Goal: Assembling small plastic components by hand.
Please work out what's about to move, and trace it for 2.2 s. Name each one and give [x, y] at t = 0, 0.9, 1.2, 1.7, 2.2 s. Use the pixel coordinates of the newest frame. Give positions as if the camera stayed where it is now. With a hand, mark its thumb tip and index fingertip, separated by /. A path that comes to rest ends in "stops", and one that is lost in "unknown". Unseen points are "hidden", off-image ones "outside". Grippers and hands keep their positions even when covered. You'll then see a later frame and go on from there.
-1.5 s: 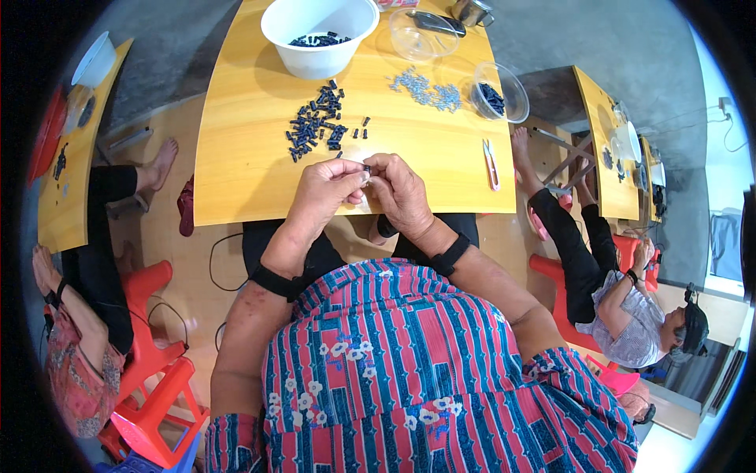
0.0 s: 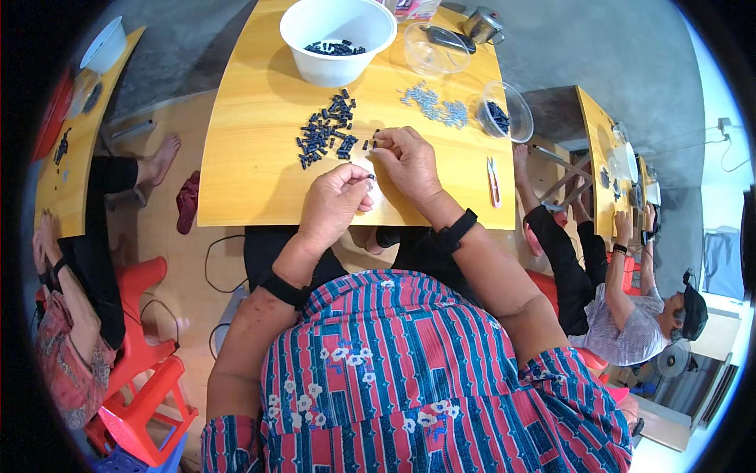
right hand: [379, 152]/[379, 140] [380, 174]/[380, 165] [371, 183]/[378, 173] [388, 173]/[386, 170] [384, 177]/[379, 166]

